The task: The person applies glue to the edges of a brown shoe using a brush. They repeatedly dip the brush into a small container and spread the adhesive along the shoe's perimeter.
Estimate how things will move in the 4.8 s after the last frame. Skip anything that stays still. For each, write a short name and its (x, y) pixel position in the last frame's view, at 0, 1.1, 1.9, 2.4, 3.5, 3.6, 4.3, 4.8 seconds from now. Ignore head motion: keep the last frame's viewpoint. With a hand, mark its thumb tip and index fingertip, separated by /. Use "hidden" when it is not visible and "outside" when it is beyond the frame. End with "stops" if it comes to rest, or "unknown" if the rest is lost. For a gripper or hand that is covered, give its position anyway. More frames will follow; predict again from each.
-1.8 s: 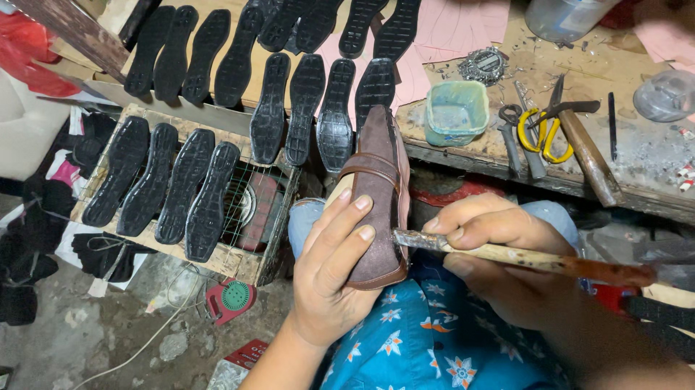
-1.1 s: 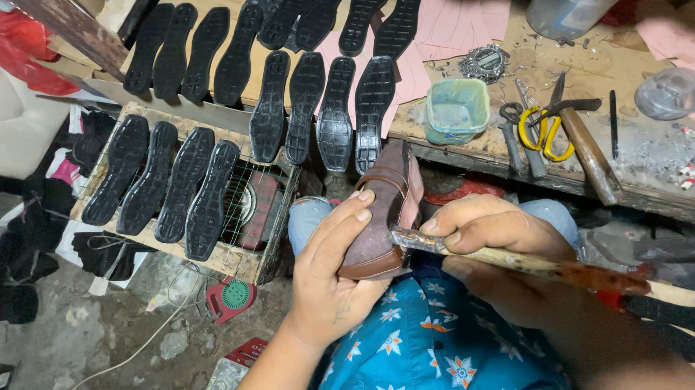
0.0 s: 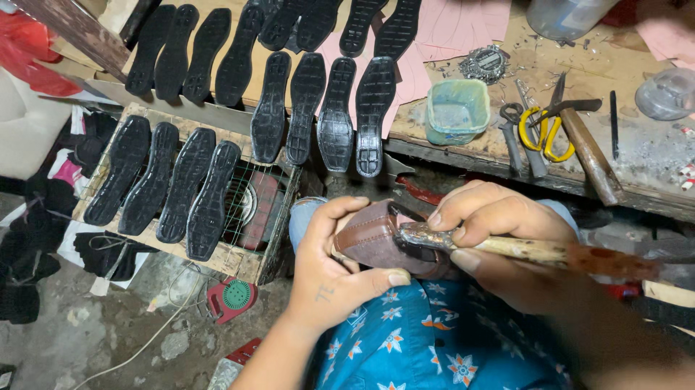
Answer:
brown shoe on a last: (389, 238) (401, 236) (403, 246) (388, 262) (357, 235) stops
glue brush with orange-tipped wooden handle: (521, 250) (502, 217) (495, 203) (498, 143) (483, 193) (483, 193) (476, 206) (471, 212)
left hand: (400, 277)/(367, 203) (386, 243)/(375, 184) (366, 223)/(368, 181) (334, 203)/(379, 199) (335, 233)/(337, 172) (342, 236)/(337, 170) (351, 244)/(330, 173) (351, 241)/(330, 173)
right hand: (460, 254)/(467, 238) (451, 222)/(449, 205) (443, 212)/(445, 197) (455, 156)/(454, 139) (446, 191)/(453, 172) (446, 190)/(453, 171) (444, 203)/(449, 183) (440, 210)/(444, 191)

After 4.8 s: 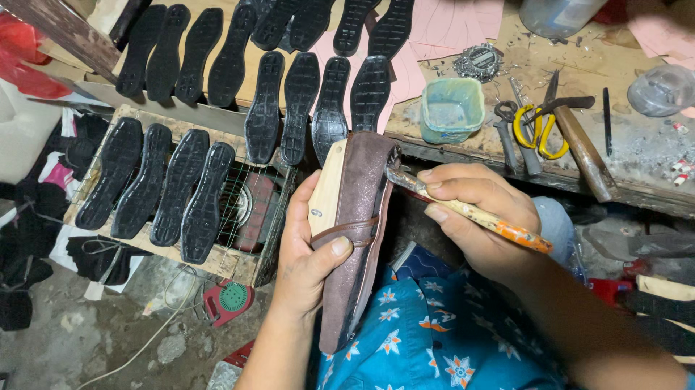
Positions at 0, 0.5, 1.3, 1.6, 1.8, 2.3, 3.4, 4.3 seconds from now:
brown shoe on a last: (352, 236) (351, 235) (350, 230) (350, 229) (350, 228) (350, 238) (364, 212) (359, 214)
glue brush with orange-tipped wooden handle: (467, 211) (461, 225) (458, 232) (470, 227) (462, 233) (482, 185) (473, 224) (465, 237)
left hand: (348, 242)/(326, 173) (346, 240)/(325, 172) (343, 234)/(321, 169) (342, 234)/(321, 168) (344, 232)/(322, 168) (330, 219)/(339, 181) (357, 210)/(334, 170) (356, 210)/(328, 171)
right hand: (437, 209)/(440, 190) (431, 227)/(429, 208) (425, 243)/(421, 227) (431, 236)/(429, 218) (426, 240)/(423, 222) (443, 197)/(449, 180) (427, 226)/(428, 202) (424, 234)/(423, 213)

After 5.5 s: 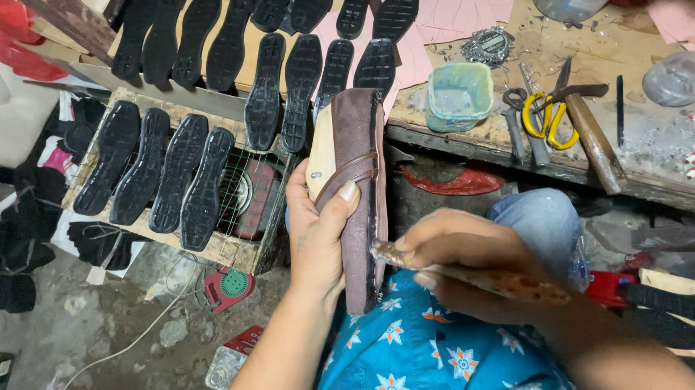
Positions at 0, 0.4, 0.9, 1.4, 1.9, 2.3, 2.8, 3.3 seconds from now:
brown shoe on a last: (354, 198) (361, 201) (355, 198) (357, 201) (343, 227) (340, 220) (363, 196) (363, 196)
glue brush with orange-tipped wooden handle: (467, 274) (468, 252) (460, 277) (478, 267) (479, 75) (472, 77) (510, 163) (483, 243)
left hand: (351, 189)/(324, 156) (353, 183)/(335, 157) (342, 176)/(328, 162) (338, 167)/(348, 165) (312, 198)/(344, 190) (294, 200)/(322, 183) (340, 188)/(338, 157) (350, 187)/(338, 156)
right hand: (430, 277)/(417, 257) (427, 256)/(418, 231) (420, 280)/(407, 261) (434, 268)/(433, 250) (464, 86)/(476, 71) (457, 86)/(467, 69) (484, 168)/(484, 151) (440, 247)/(444, 221)

